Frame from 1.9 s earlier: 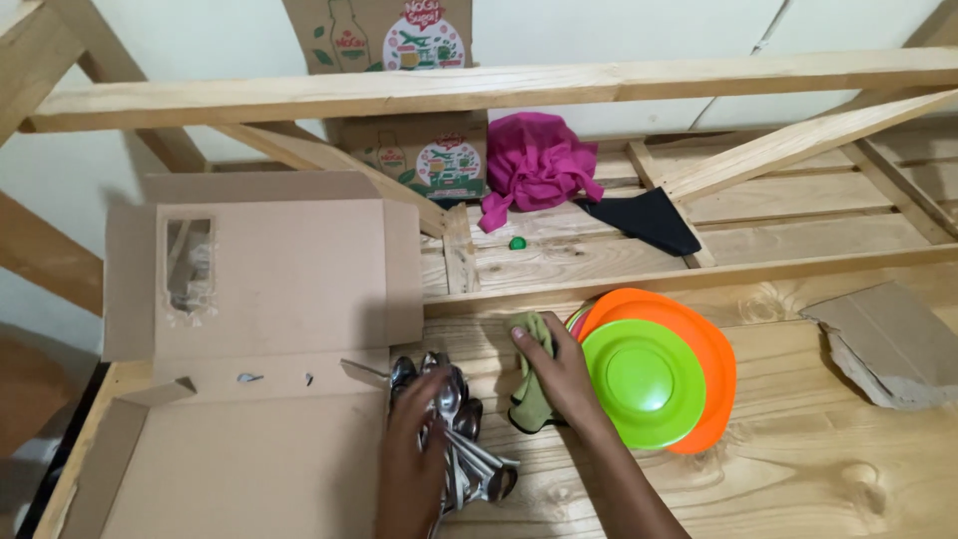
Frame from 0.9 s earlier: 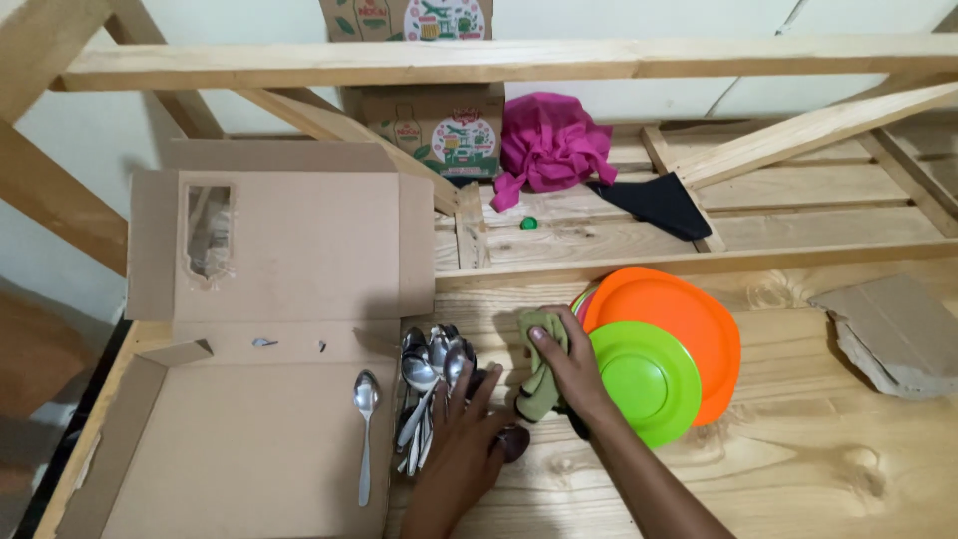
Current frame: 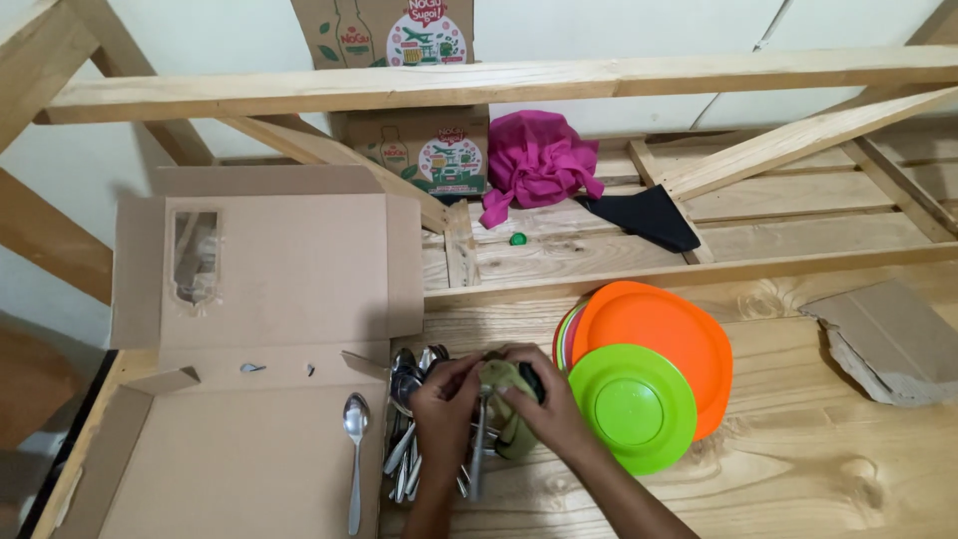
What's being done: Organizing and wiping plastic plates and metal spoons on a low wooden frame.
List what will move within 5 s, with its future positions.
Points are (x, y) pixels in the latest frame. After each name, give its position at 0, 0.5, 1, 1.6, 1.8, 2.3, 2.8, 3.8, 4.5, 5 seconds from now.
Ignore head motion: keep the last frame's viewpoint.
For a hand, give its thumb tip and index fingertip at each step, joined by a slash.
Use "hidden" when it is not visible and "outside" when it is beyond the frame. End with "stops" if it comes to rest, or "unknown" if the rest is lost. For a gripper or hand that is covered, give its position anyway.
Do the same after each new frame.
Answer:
olive green cloth: (509, 401) (529, 380) (504, 395) (519, 391) (523, 389) (520, 387) (475, 452) (504, 410) (482, 441) (470, 464)
metal spoon with round bowl: (479, 437) (499, 427) (498, 371) (507, 369) (511, 368) (509, 364) (459, 386) (495, 376) (484, 387) (448, 390)
left hand: (478, 371)/(479, 357) (516, 419)/(518, 349) (487, 419)/(497, 341) (501, 427)/(508, 344) (507, 420)/(508, 345) (495, 395)/(513, 390) (417, 374)/(449, 338) (491, 426)/(491, 344) (475, 374)/(488, 342) (449, 373)/(420, 337)
right hand: (503, 388)/(508, 364) (537, 359)/(550, 343) (502, 388)/(512, 373) (521, 376)/(533, 361) (526, 373)/(538, 361) (522, 375)/(532, 358) (477, 468)/(475, 430) (500, 405)/(509, 384) (479, 452)/(484, 418) (464, 479)/(458, 435)

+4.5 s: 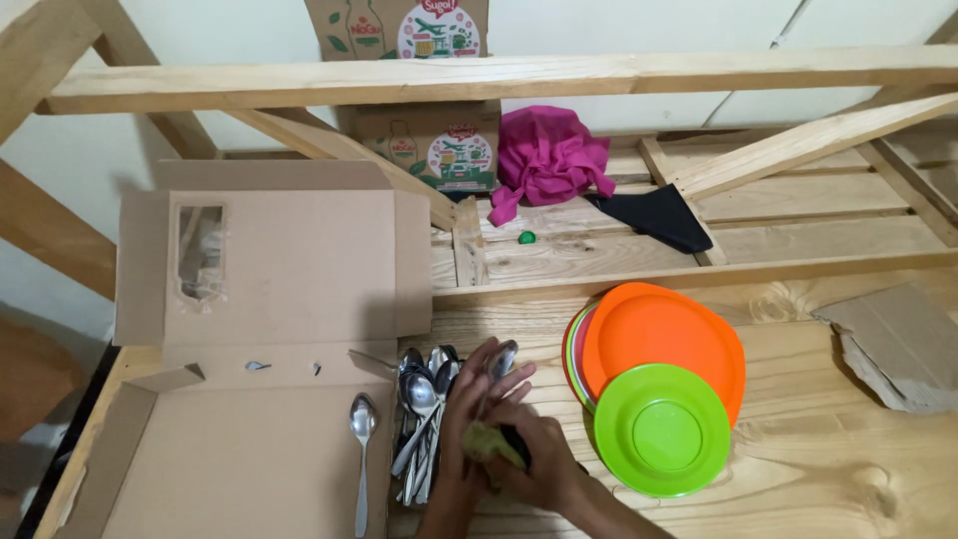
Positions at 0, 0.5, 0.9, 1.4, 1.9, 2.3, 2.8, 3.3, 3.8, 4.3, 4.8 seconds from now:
olive green cloth: (489, 445) (478, 468) (486, 440) (483, 445) (530, 404) (544, 393) (553, 393) (512, 419) (499, 425) stops
metal spoon with round bowl: (491, 389) (454, 391) (477, 386) (475, 385) (512, 380) (508, 417) (522, 407) (503, 374) (446, 361) (337, 413) (311, 414)
left hand: (482, 377)/(495, 343) (454, 374)/(424, 337) (450, 366)/(454, 336) (430, 369)/(449, 338) (513, 413)/(476, 338) (526, 435)/(510, 351) (518, 428)/(499, 347) (486, 402)/(486, 346) (468, 393)/(467, 347) (379, 424)/(398, 391) (357, 422)/(374, 385)
right hand: (486, 455)/(491, 420) (471, 483)/(466, 439) (480, 459)/(484, 412) (481, 464)/(482, 419) (527, 383)/(538, 357) (552, 361)/(554, 349) (566, 354)/(551, 357) (499, 407)/(508, 388) (488, 425)/(496, 401) (485, 424)/(494, 397) (487, 416)/(497, 391)

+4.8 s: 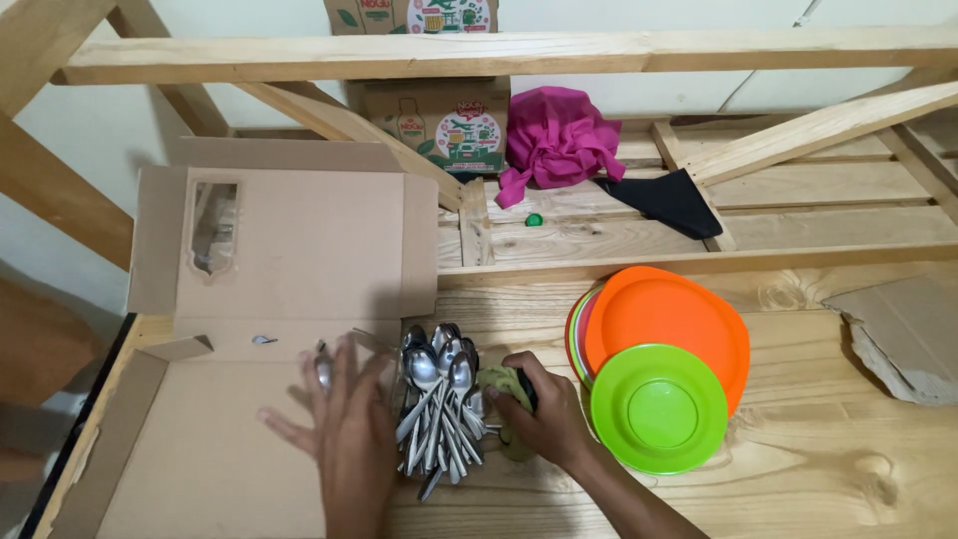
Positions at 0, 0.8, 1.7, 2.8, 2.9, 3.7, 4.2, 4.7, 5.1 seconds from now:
olive green cloth: (504, 398) (519, 392) (522, 387) (530, 372) (531, 375) (532, 385) (535, 383) stops
metal spoon with round bowl: (325, 382) (341, 414) stops
metal spoon: hidden hidden (499, 406) (511, 429) (509, 426) (503, 411) stops
left hand: (368, 391)/(386, 356) (481, 375)/(484, 369) (471, 351)/(485, 336) (526, 453)/(499, 362) (516, 446)/(500, 359) (513, 403)/(519, 331) stops
right hand: (493, 393)/(505, 368) (509, 377)/(523, 356) (513, 370)/(526, 350) (520, 375)/(538, 355) (521, 372)/(537, 354) (526, 361)/(542, 343) (529, 357)/(547, 342) (537, 352)/(554, 341) (536, 352)/(552, 342)

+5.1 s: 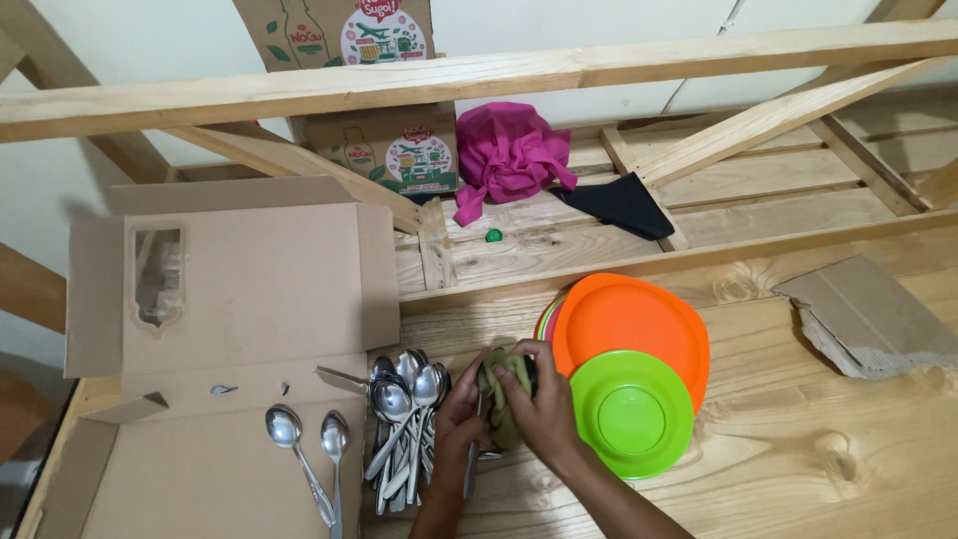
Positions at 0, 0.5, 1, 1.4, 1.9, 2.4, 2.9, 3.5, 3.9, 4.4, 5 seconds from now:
olive green cloth: (507, 394) (513, 390) (458, 451) (489, 397) (455, 471) (495, 396) (457, 473) (506, 383) (464, 451) (468, 437) (458, 462)
metal spoon: (477, 425) (479, 423) (442, 397) (471, 416) (437, 396) (472, 417) (437, 395) (479, 429) (449, 396) (454, 392) (440, 397)
left hand: (486, 424)/(483, 353) (487, 432)/(488, 355) (397, 384)/(438, 344) (425, 387)/(478, 360) (381, 385)/(434, 344) (428, 383)/(484, 356) (377, 388)/(434, 345) (485, 424)/(491, 366) (439, 377)/(445, 346) (428, 376)/(438, 348) (401, 375)/(420, 345)
right hand: (502, 368)/(517, 356) (508, 363)/(524, 351) (451, 464)/(453, 433) (482, 404)/(496, 378) (449, 493)/(450, 449) (485, 397)/(501, 374) (451, 493)/(450, 450) (502, 380)/(518, 360) (460, 473)/(457, 427) (465, 455)/(465, 413) (457, 486)/(449, 436)

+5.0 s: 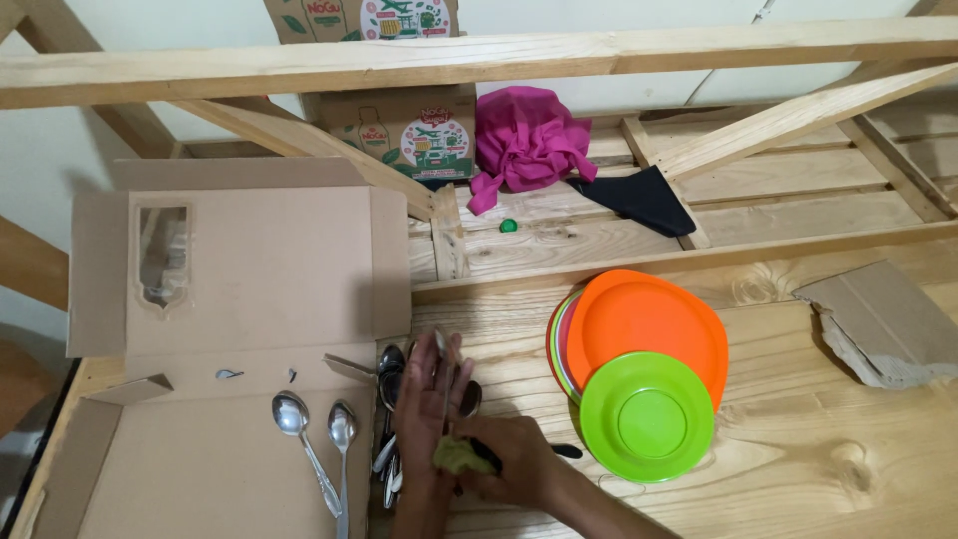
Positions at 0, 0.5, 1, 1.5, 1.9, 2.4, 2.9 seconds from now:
olive green cloth: (464, 455) (519, 381) (550, 379) (527, 387) (540, 377) (468, 436) (501, 389)
metal spoon: (448, 389) (503, 377) (517, 405) (491, 396) (505, 398) (453, 377) (481, 405)
left hand: (410, 366)/(428, 336) (502, 417)/(491, 355) (508, 447)/(524, 385) (499, 412)/(482, 351) (505, 434)/(498, 350) (401, 377)/(434, 338) (434, 375)/(476, 344)
right hand: (463, 479)/(456, 429) (509, 376)/(525, 355) (562, 336)/(554, 335) (523, 361)/(535, 346) (533, 354)/(550, 340) (462, 445)/(468, 414) (490, 399)/(498, 370)

